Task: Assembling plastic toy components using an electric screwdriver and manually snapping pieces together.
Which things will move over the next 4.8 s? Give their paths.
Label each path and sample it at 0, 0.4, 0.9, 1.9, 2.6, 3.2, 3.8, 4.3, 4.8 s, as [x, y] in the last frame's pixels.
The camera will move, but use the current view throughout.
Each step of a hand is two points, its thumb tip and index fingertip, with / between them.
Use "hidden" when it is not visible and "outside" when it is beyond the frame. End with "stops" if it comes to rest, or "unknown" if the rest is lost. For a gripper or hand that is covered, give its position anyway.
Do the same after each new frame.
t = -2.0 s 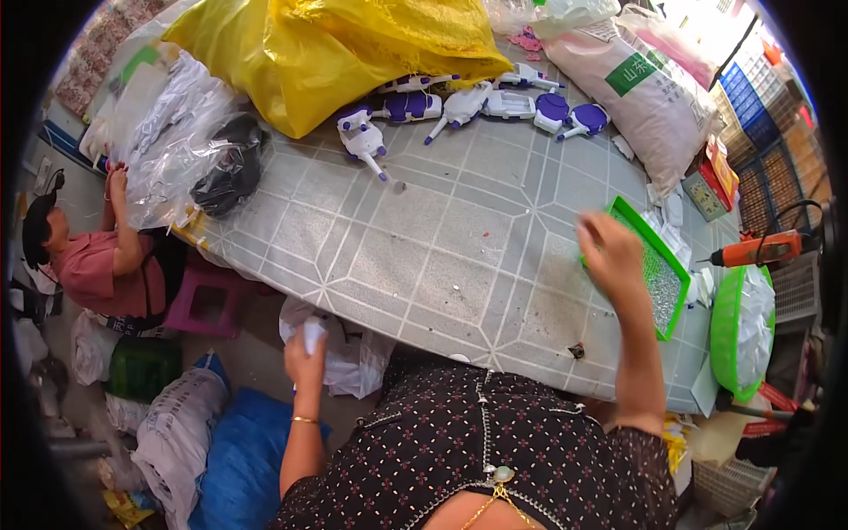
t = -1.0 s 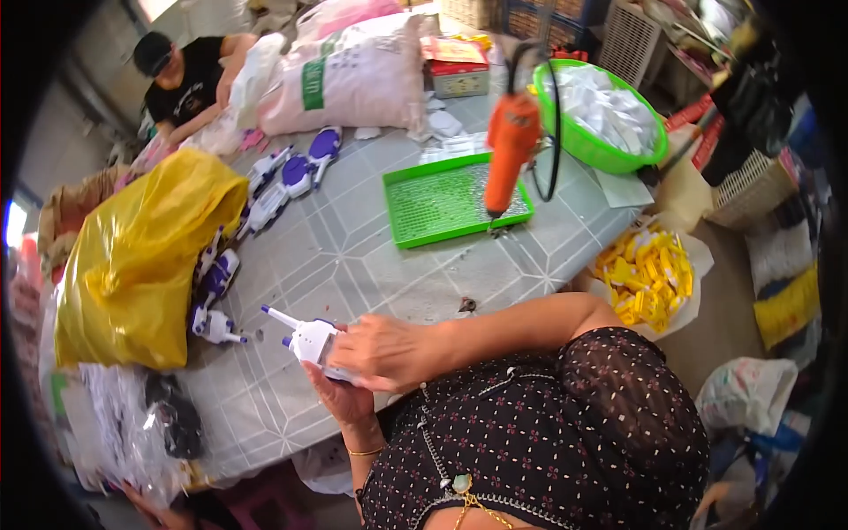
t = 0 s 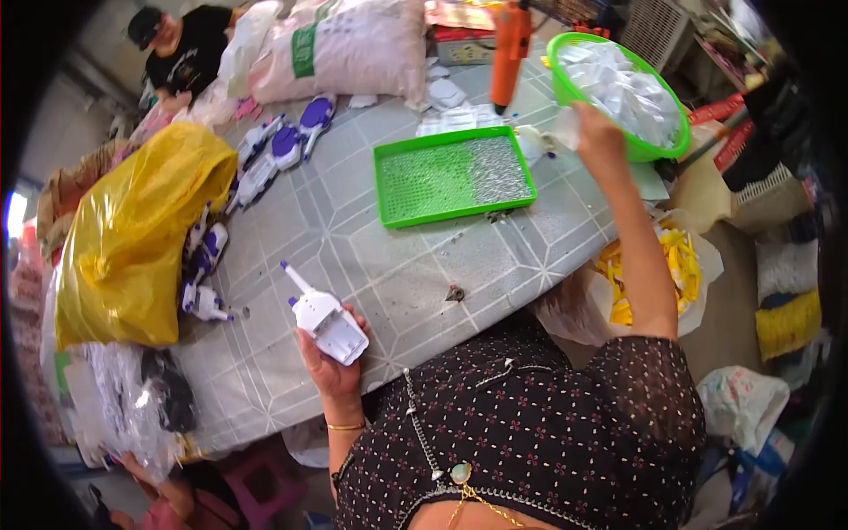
white and purple toy walkie-talkie: [329, 326] [345, 320] [321, 333] [331, 311] [369, 309] stops
white plastic battery cover: [566, 129] [373, 303] [347, 323] [350, 309] hidden hidden hidden hidden hidden
small off-white plastic piece: hidden hidden hidden hidden [557, 135] [609, 150] hidden hidden hidden
left hand: [297, 329]/[320, 292] [324, 325]/[341, 290] [307, 328]/[328, 294] [340, 324]/[342, 306] [385, 327]/[350, 293] [376, 325]/[347, 292] [378, 327]/[344, 294] [382, 327]/[347, 293] [388, 323]/[348, 293]
right hand: [581, 118]/[572, 105] [367, 290]/[347, 277] [373, 338]/[329, 314] [374, 329]/[347, 301] [563, 135]/[565, 134] [609, 161]/[597, 164] [575, 250]/[578, 248] [527, 161]/[526, 136] [556, 130]/[553, 115]

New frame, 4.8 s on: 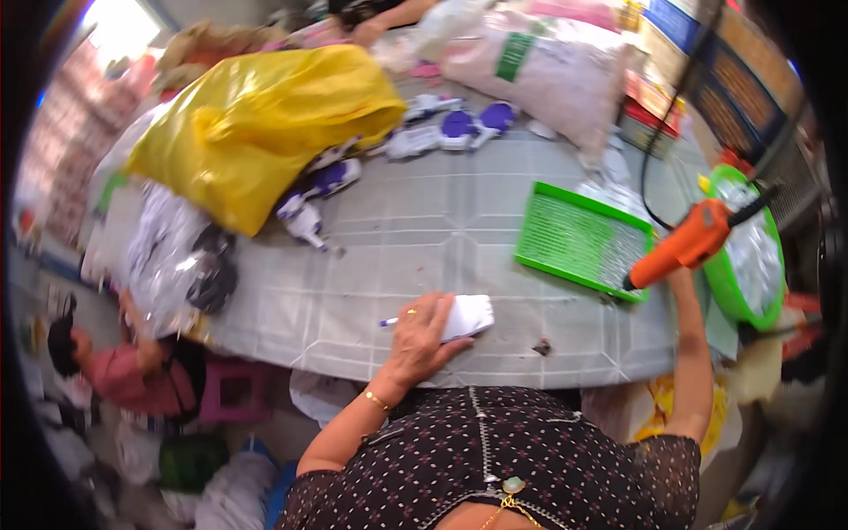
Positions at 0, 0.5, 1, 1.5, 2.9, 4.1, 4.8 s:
white and purple toy walkie-talkie: [457, 318] [439, 311] [446, 309] [442, 316] stops
large yellow woven sack: [258, 126] [258, 126] [258, 126] [258, 126] [258, 126] [258, 126] [246, 148]
white sack with green label: [543, 73] [543, 73] [543, 73] [543, 73] [545, 43] [543, 66] [543, 66]
left hand: [464, 338]/[446, 294] [454, 335]/[437, 294] [451, 331]/[433, 291] [452, 318]/[432, 274] [567, 61]/[556, 60] [537, 132]/[535, 128] [386, 164]/[387, 162]
right hand: [675, 240]/[678, 225] [661, 180]/[657, 171] [714, 209]/[712, 203] [587, 141]/[587, 130] [536, 154]/[526, 130] [686, 170]/[677, 156] [395, 148]/[384, 103]

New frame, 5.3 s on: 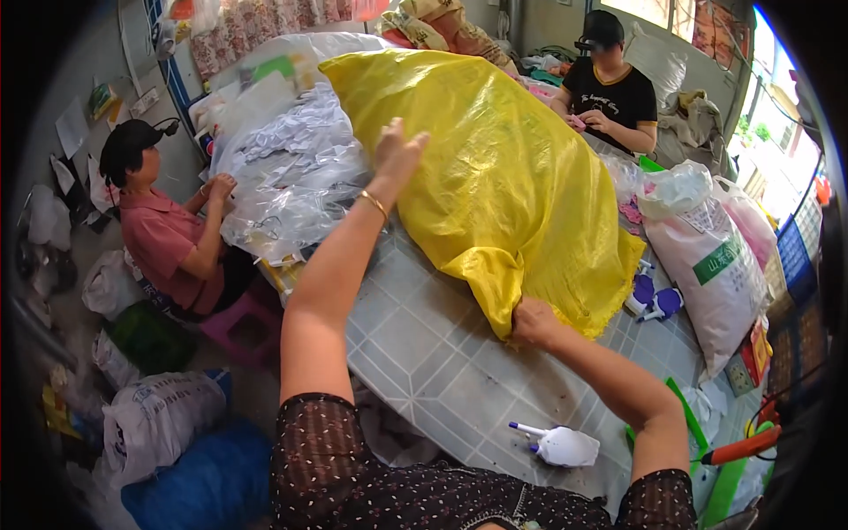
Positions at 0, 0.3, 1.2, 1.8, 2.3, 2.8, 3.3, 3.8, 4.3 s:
large yellow woven sack: [497, 185] [502, 180] [461, 173] [475, 173] [500, 191] [560, 152] [695, 210] [650, 216] [634, 251]
left hand: [433, 138]/[409, 122] [424, 122]/[408, 115] [448, 149]/[443, 151] [357, 68]/[351, 70] [373, 39]/[383, 40] [695, 151]/[686, 146] [734, 355]/[716, 351] [648, 472]/[610, 459] [569, 482]/[512, 478]
right hand: [510, 331]/[507, 306] [513, 331]/[515, 310] [433, 136]/[453, 146] [452, 143]/[464, 152] [505, 307]/[525, 267] [543, 261]/[519, 253] [760, 203]/[756, 202] outside outside

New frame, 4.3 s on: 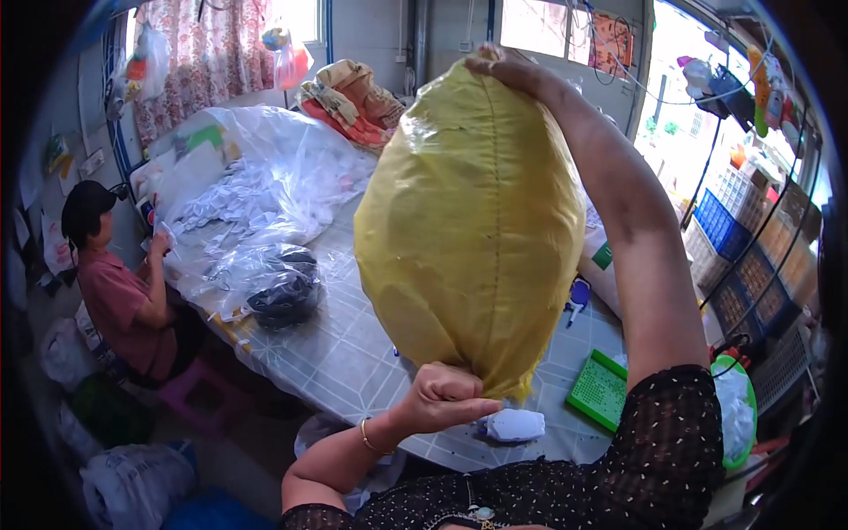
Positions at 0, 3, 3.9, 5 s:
large yellow woven sack: [470, 232] [476, 211] [472, 195] [479, 194]
left hand: [490, 401]/[444, 407] [512, 74]/[497, 73] outside/[456, 3] outside
right hand: [473, 56]/[484, 50] [494, 5]/[503, 8] [579, 48]/[569, 43] outside

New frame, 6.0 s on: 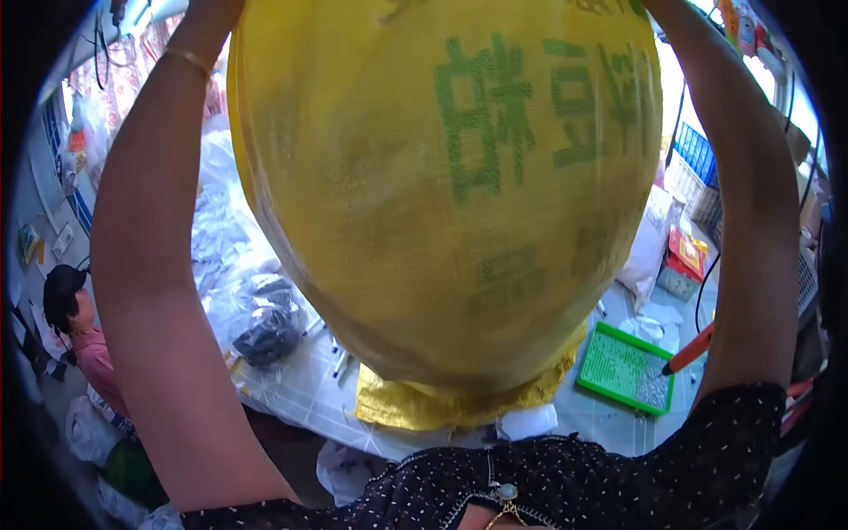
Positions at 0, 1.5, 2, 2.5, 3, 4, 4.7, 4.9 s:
large yellow woven sack: [448, 199] [418, 237] [428, 225] [397, 231] [343, 238] [372, 248] [337, 310] [337, 310]
white and purple toy walkie-talkie: hidden hidden hidden hidden hidden [350, 324] [347, 349] [337, 371]
left hand: outside [261, 84]/[279, 82] [233, 39]/[252, 48] [311, 240]/[330, 234] [298, 256]/[317, 252] [321, 280]/[317, 260] [450, 380]/[407, 359] [393, 435]/[374, 422]
right hand: outside [498, 15]/[486, 31] outside [441, 134]/[440, 137] [420, 217]/[414, 191] [403, 329]/[364, 313] [408, 313]/[372, 311] [478, 269]/[455, 260]

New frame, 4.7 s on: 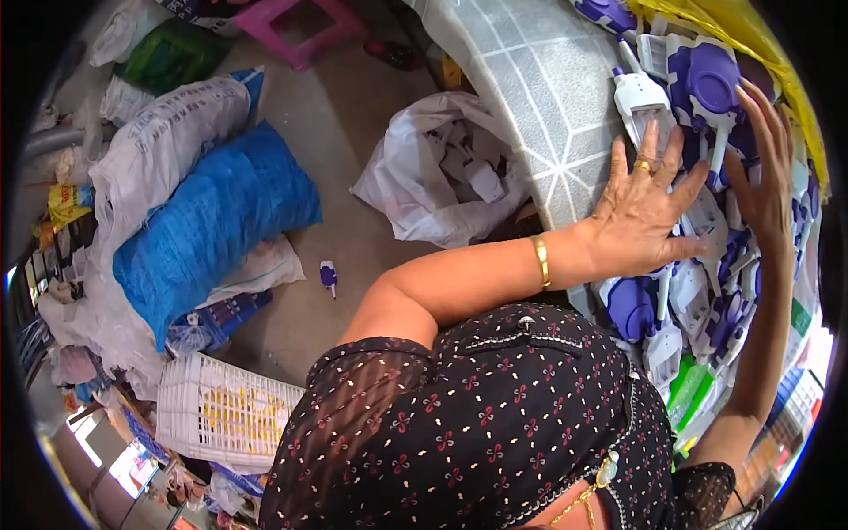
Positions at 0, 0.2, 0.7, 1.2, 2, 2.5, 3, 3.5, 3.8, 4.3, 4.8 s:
white and purple toy walkie-talkie: [709, 82] [645, 65] [645, 65] [577, 36] [632, 69] [632, 69] [632, 69] [632, 69] [637, 68] hidden hidden
white and purple toy walkie-talkie: hidden hidden hidden hidden [697, 389] [659, 331] [764, 372] stops
white and purple toy walkie-talkie: hidden hidden hidden hidden [625, 417] [625, 417] [625, 417] [625, 417] [625, 417] [635, 402] [629, 418]
left hand: [697, 255]/[694, 166] [599, 231]/[605, 187] [497, 109]/[456, 86] [524, 213]/[530, 193] [461, 221]/[460, 206] outside outside [633, 51]/outside [601, 77]/[602, 9] unknown
right hand: [745, 143]/[744, 92] [799, 235]/[808, 206] [779, 308]/[797, 277] [597, 83]/[564, 50] unknown

